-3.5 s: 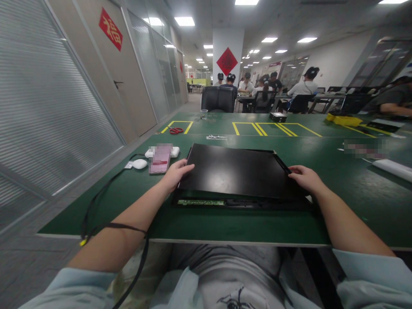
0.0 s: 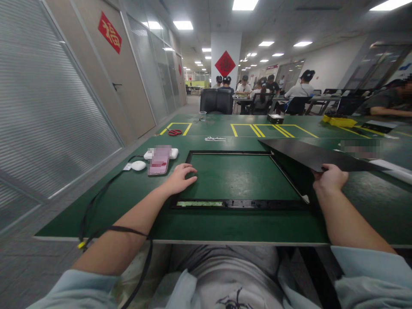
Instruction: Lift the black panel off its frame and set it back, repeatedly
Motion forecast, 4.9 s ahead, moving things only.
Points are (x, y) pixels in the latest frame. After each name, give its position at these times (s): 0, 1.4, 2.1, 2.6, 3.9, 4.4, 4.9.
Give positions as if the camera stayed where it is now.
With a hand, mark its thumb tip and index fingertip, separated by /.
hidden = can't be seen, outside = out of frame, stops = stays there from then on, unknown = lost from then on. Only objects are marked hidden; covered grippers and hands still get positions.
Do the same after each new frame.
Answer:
black flat display panel: (315, 155) (303, 153) (264, 154) (245, 159) (246, 145) (248, 148) (250, 158)
left hand: (197, 178)/(197, 175) (196, 180)/(197, 175) (196, 178)/(197, 168) (193, 171)/(192, 160) (193, 169)/(180, 150) (190, 162)/(182, 152) (182, 157)/(181, 156)
right hand: (320, 167)/(337, 166) (302, 167)/(305, 164) (288, 167)/(287, 163) (283, 174)/(281, 166) (281, 179)/(282, 169) (283, 181)/(284, 167) (285, 177)/(291, 169)

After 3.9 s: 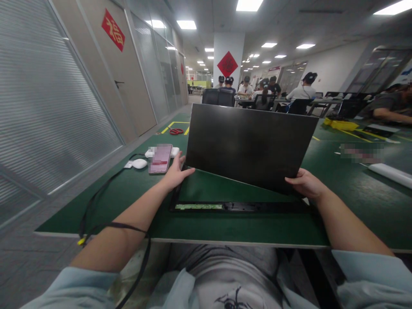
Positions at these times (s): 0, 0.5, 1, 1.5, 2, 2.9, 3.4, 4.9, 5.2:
black flat display panel: (248, 146) (250, 149) (252, 159) (251, 149) (247, 154) (245, 158) (243, 160) (238, 169) (238, 169)
left hand: (194, 168)/(182, 149) (191, 162)/(183, 151) (183, 156)/(183, 155) (179, 156)/(180, 158) (183, 159)/(182, 152) (186, 157)/(183, 153) (187, 159)/(181, 154) (196, 170)/(189, 161) (195, 170)/(189, 162)
right hand: (281, 181)/(283, 171) (284, 183)/(285, 169) (286, 179)/(292, 171) (294, 176)/(298, 162) (301, 178)/(299, 167) (301, 177)/(297, 167) (298, 177)/(295, 165) (284, 176)/(283, 162) (284, 176)/(281, 162)

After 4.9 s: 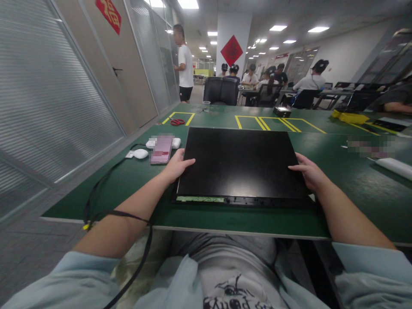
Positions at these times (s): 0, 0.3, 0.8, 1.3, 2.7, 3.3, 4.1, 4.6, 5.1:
black flat display panel: (240, 161) (240, 161) (240, 161) (239, 167) (237, 170) (237, 170) (236, 169) stops
left hand: (197, 161)/(190, 152) (197, 161)/(190, 152) (195, 161)/(191, 154) (196, 166)/(189, 160) (196, 168)/(193, 161) (189, 164)/(186, 160) (185, 163)/(190, 163) (188, 155)/(187, 150) (188, 154)/(184, 148)
right hand: (287, 168)/(287, 154) (287, 169)/(285, 154) (287, 168)/(286, 154) (286, 169)/(284, 160) (301, 158)/(299, 149) (287, 170)/(285, 163) (286, 172)/(282, 165) stops

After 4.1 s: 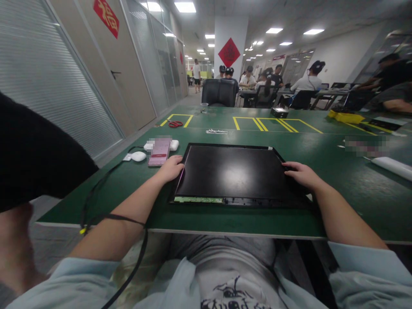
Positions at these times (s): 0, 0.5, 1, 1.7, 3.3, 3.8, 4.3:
black flat display panel: (234, 170) (235, 167) (235, 167) (233, 164) (232, 158) (255, 156) (315, 144)
left hand: (183, 165)/(188, 165) (186, 157)/(186, 152) (186, 156)/(182, 150) (189, 150)/(193, 147) (175, 153)/(180, 144) (188, 152)/(188, 148) (193, 164)/(193, 160)
right hand: (284, 172)/(280, 166) (285, 172)/(280, 166) (285, 172)/(280, 167) (285, 171)/(280, 166) (290, 161)/(285, 155) (317, 155)/(303, 148) (329, 159)/(346, 155)

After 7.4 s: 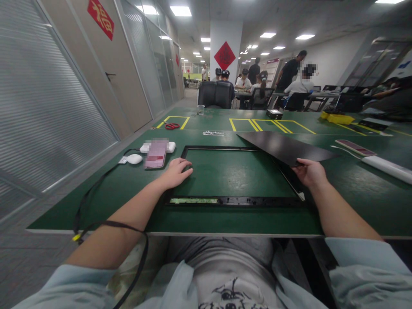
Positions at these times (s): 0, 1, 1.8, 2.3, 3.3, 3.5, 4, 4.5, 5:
black flat display panel: hidden (243, 161) (230, 158) (226, 161) (228, 165) (228, 165) (228, 166) stops
left hand: (192, 170)/(192, 166) (186, 159)/(185, 153) (177, 154)/(172, 143) (177, 159)/(175, 145) (181, 163)/(180, 150) (182, 163)/(181, 151) (184, 165)/(184, 153) (185, 166)/(185, 156) (188, 167)/(186, 158)

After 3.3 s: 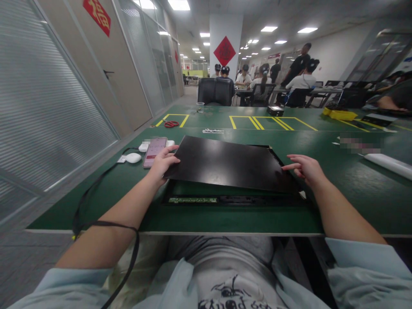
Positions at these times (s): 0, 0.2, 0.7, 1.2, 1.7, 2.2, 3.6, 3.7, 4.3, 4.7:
left hand: (180, 161)/(179, 149) (180, 162)/(180, 149) (183, 164)/(183, 152) (184, 165)/(184, 154) (187, 165)/(185, 156) (188, 164)/(185, 156) (188, 165)/(186, 158) (188, 166)/(186, 158) (188, 165)/(185, 158) (183, 162)/(183, 154)
right hand: (289, 160)/(287, 157) (290, 159)/(287, 157) (288, 160)/(287, 159) (288, 163)/(285, 160) (287, 164)/(283, 161) stops

